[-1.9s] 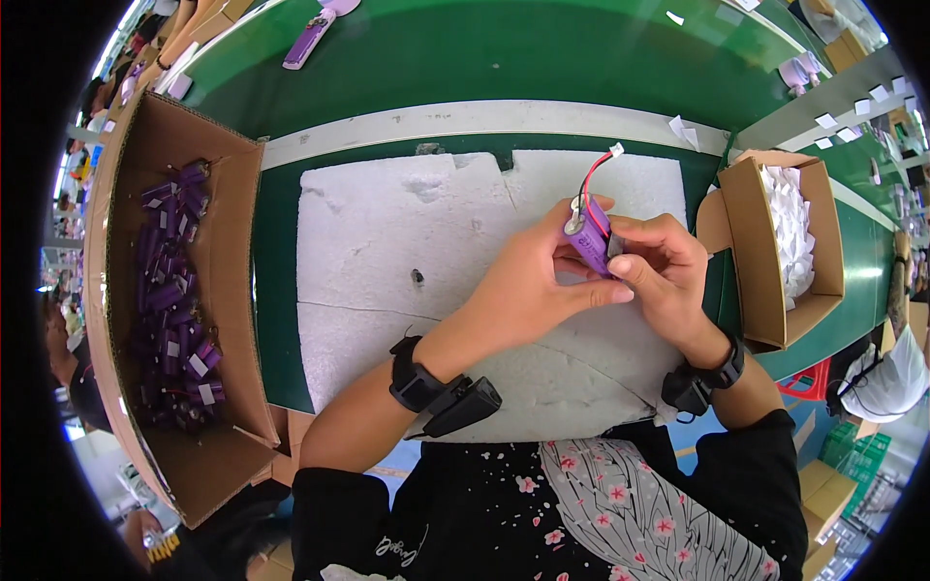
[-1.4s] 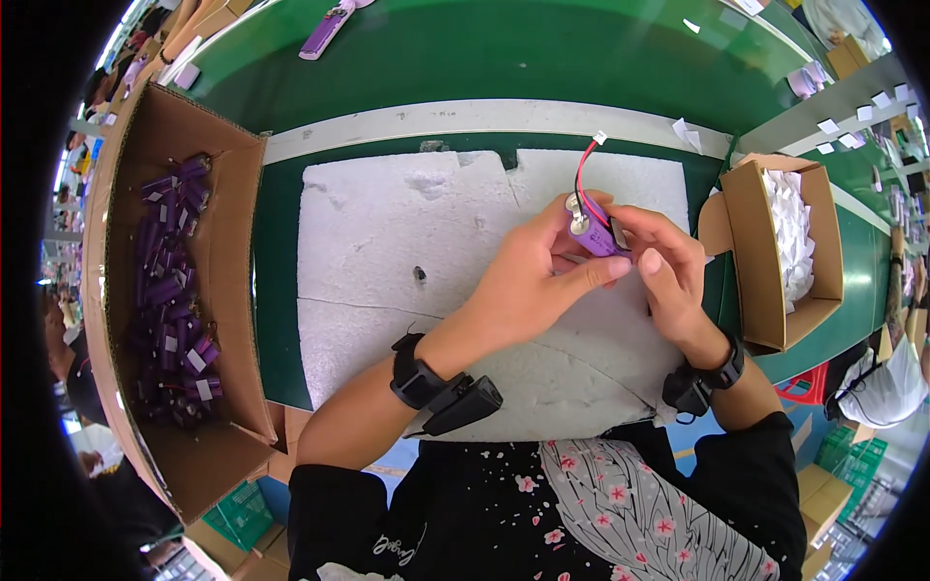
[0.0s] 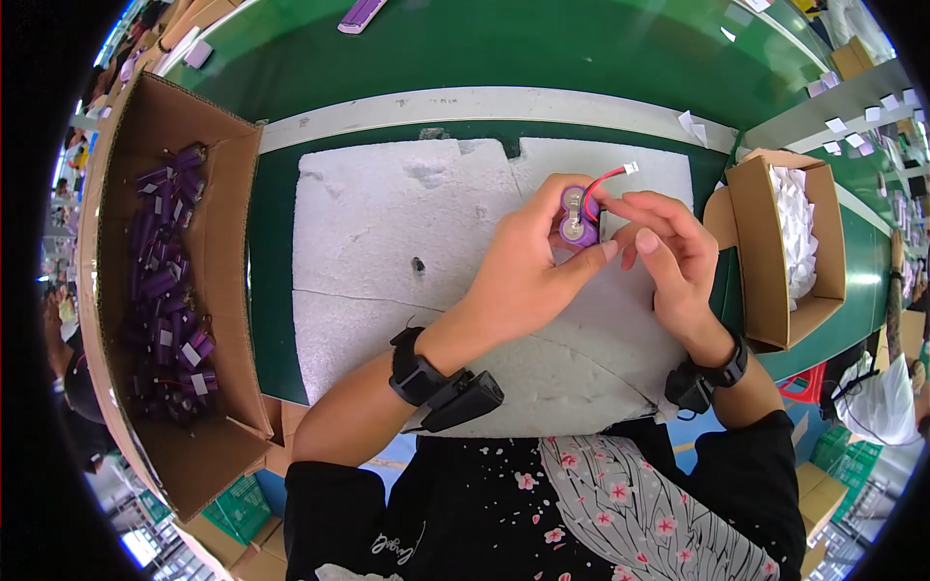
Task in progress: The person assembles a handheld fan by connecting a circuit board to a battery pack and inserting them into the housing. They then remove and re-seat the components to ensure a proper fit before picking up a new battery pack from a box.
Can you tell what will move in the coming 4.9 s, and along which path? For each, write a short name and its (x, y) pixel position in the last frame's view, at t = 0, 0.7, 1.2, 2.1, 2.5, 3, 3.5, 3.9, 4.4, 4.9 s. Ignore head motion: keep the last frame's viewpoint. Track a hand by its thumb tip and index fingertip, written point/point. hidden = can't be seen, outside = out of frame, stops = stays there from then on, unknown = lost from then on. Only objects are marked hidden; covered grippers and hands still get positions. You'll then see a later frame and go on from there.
purple battery pack with red lead: (580, 218) (571, 222) (578, 220) (590, 236) (590, 238) (585, 241) (588, 242) (590, 245) (590, 238) (598, 234)
left hand: (608, 250)/(600, 194) (601, 245)/(588, 205) (600, 248)/(591, 198) (591, 275)/(601, 213) (598, 284)/(609, 216) (588, 281)/(608, 221) (581, 286)/(609, 231) (593, 290)/(617, 225) (587, 287)/(617, 216) (606, 282)/(621, 203)
right hand: (640, 234)/(627, 189) (645, 243)/(630, 206) (637, 238)/(626, 208) (617, 252)/(616, 219) (615, 251)/(609, 224) (612, 263)/(602, 230) (609, 260)/(601, 239) (611, 255)/(604, 236) (607, 265)/(601, 236) (625, 247)/(605, 230)

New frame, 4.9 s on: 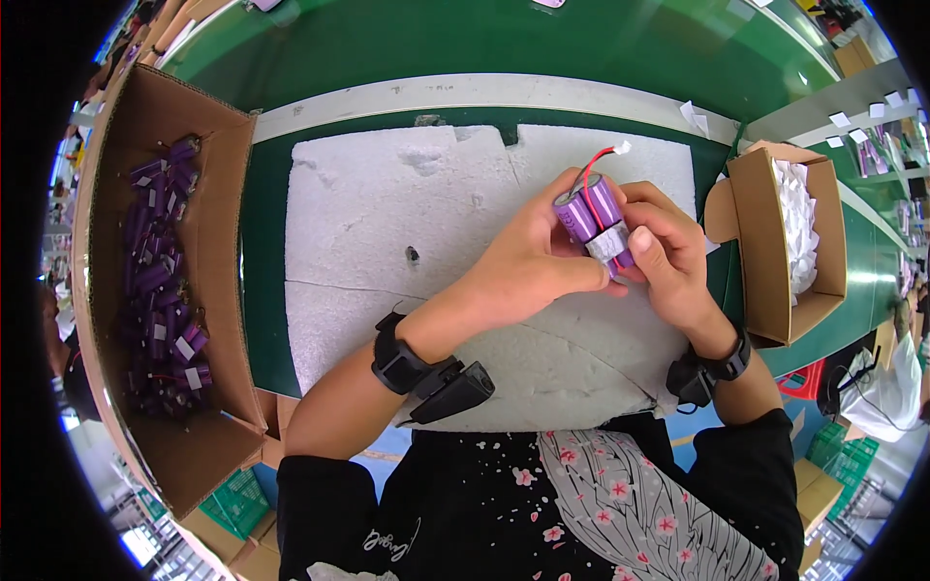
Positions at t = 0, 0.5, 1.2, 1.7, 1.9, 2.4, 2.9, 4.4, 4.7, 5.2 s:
purple battery pack with red lead: (597, 224) (588, 203) (594, 212) (596, 210) (597, 210) (601, 217) (601, 229) (591, 240) stops
left hand: (604, 273)/(620, 192) (611, 225)/(605, 160) (600, 195)/(607, 165) (593, 188)/(608, 164) (604, 198)/(613, 165) (610, 206)/(618, 170) (594, 183)/(617, 166) (567, 163)/(613, 174) (565, 163)/(614, 178) (581, 169)/(621, 185)
right hand: (625, 237)/(604, 220) (619, 235)/(614, 178) (607, 251)/(609, 200) (600, 251)/(611, 188) (605, 251)/(611, 197) (614, 243)/(616, 210) (607, 268)/(615, 184) (614, 264)/(601, 212) (616, 250)/(606, 209) (593, 271)/(599, 210)

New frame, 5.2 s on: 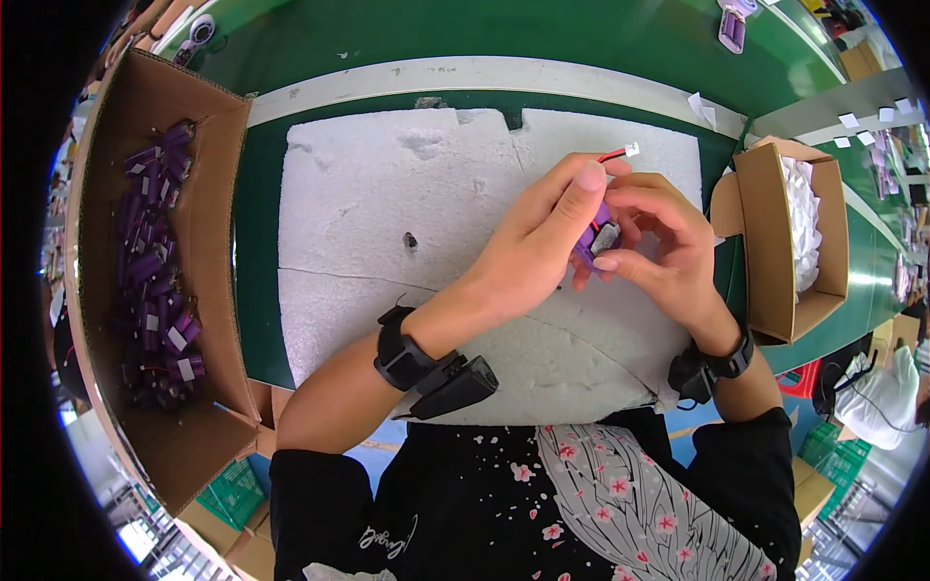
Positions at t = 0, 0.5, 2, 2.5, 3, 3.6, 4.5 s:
purple battery pack with red lead: (597, 234) (590, 233) (622, 208) (624, 223) (626, 225) (617, 198) (568, 200)
left hand: (588, 156)/(627, 174) (579, 150)/(614, 177) (647, 226)/(634, 170) (635, 263)/(640, 184) (638, 274)/(643, 188) outside outside
right hand: (596, 261)/(604, 199) (614, 256)/(618, 201) (651, 223)/(621, 194) (637, 247)/(600, 217) (645, 258)/(605, 236) (641, 184)/(612, 159) (549, 200)/(557, 164)

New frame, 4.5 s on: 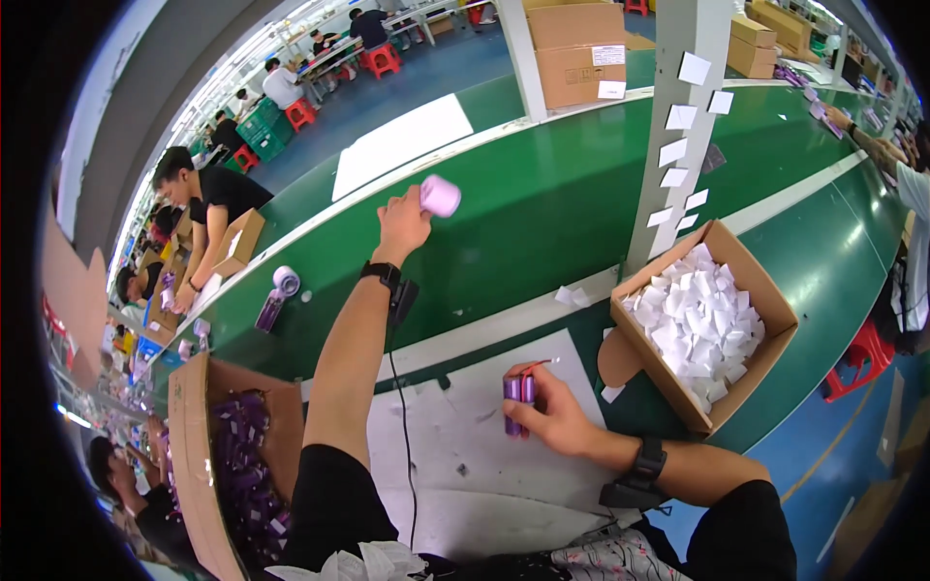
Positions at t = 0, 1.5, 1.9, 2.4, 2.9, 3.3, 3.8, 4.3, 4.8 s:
purple battery pack with red lead: (519, 404) (575, 419) (579, 411) (576, 413) (582, 409) stops
lavender handheld fan housing: (427, 200) (532, 406) (536, 405) (536, 405) (540, 405) stops
small green circuit board: hidden (525, 423) (529, 417) (535, 415) (539, 412) (540, 410) stops
left hand: (423, 214)/(420, 196) (508, 422)/(516, 416) (525, 429)/(528, 419) (534, 430)/(535, 406) (535, 430)/(536, 396) (535, 430)/(536, 396) (539, 428)/(536, 395) stops
right hand: (504, 409)/(505, 383) (551, 421)/(535, 413) (556, 420)/(545, 410) (558, 419)/(552, 410) (564, 416)/(558, 407) (564, 415)/(558, 405) (561, 415)/(553, 405) (565, 407)/(558, 401) (570, 410)/(555, 398)

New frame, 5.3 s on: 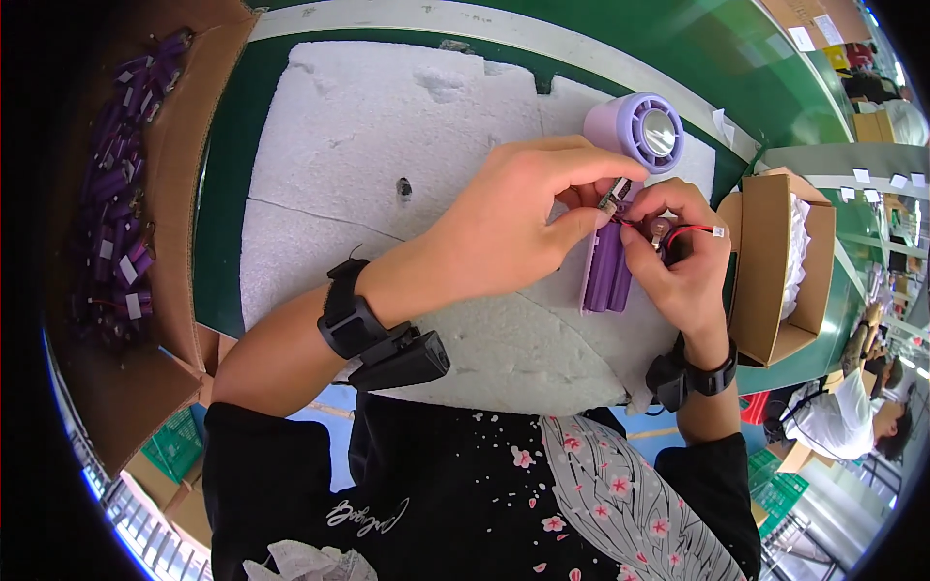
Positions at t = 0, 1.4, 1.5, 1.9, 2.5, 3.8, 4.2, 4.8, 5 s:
small green circuit board: (615, 196) (618, 215) (617, 211) (616, 203) (624, 204) (624, 212) (618, 212) stops
left hand: (594, 215)/(632, 179) (590, 231)/(610, 195) (583, 230)/(603, 196) stops
right hand: (627, 236)/(639, 212) (616, 225)/(634, 201) (617, 224)/(634, 198) (615, 220)/(625, 188) (630, 219)/(628, 194) (633, 224)/(625, 199) (635, 221)/(621, 200) (627, 222)/(617, 197) (628, 223)/(618, 195)

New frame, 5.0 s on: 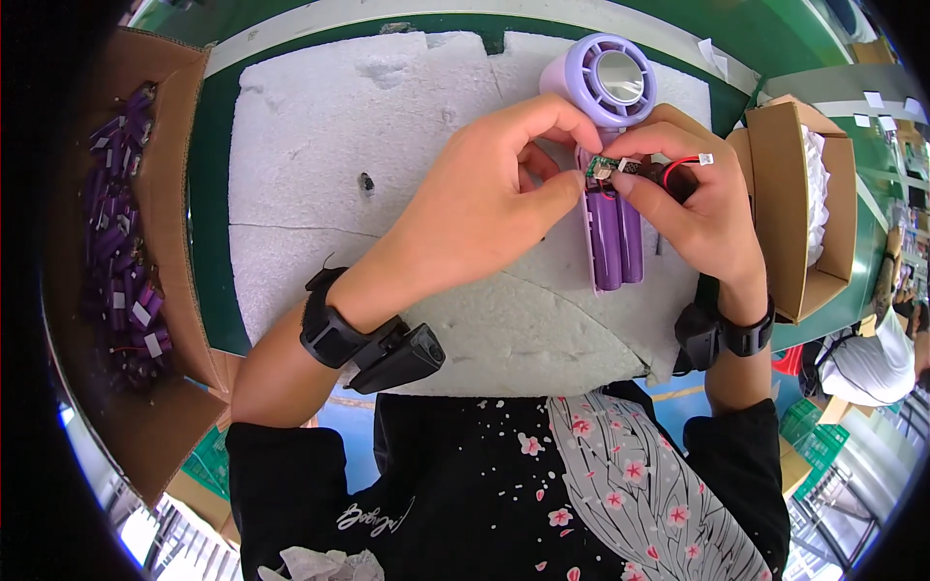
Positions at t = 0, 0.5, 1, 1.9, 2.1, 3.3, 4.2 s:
right hand: (628, 181)/(612, 154) (635, 184)/(614, 156) (643, 184)/(621, 164) (639, 189)/(615, 169) (644, 187)/(620, 171) (645, 190)/(619, 168) (643, 185)/(622, 162)

